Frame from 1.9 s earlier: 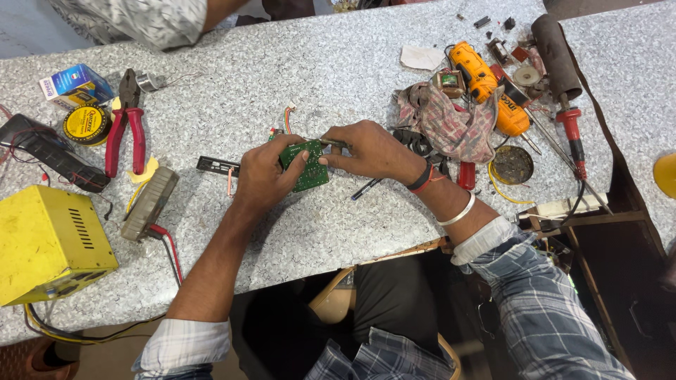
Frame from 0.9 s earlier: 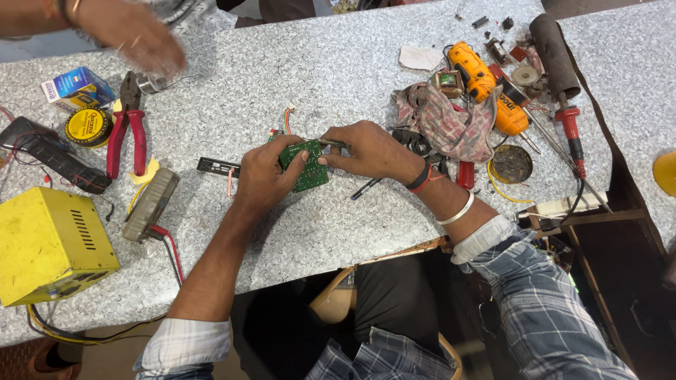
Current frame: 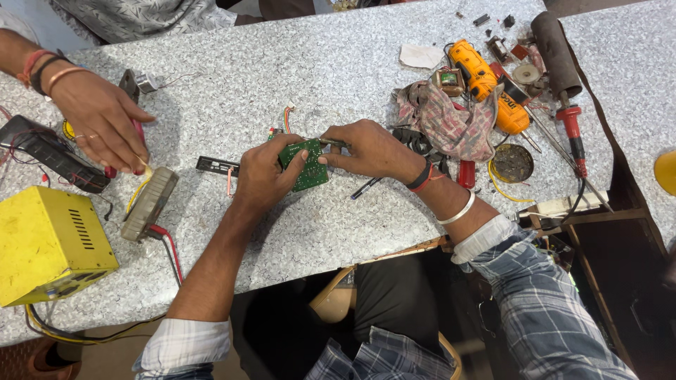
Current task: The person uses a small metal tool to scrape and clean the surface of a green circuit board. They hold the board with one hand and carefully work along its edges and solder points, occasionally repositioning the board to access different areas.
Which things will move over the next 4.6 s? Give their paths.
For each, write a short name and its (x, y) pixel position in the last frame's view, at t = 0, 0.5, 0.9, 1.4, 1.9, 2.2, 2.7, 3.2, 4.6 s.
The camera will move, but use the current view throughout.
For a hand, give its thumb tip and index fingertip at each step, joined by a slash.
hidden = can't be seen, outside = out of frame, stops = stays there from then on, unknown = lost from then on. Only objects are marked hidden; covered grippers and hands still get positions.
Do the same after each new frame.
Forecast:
green circuit board: (305, 165) (306, 165) (307, 165) (306, 166) (306, 165) (306, 167) (307, 177) stops
left hand: (305, 153)/(300, 141) (306, 153)/(302, 141) (305, 152)/(300, 142) (305, 153)/(301, 144) (304, 152)/(300, 145) (305, 154)/(298, 147) (304, 160)/(295, 162) (304, 167)/(290, 176) (305, 165)/(291, 171)

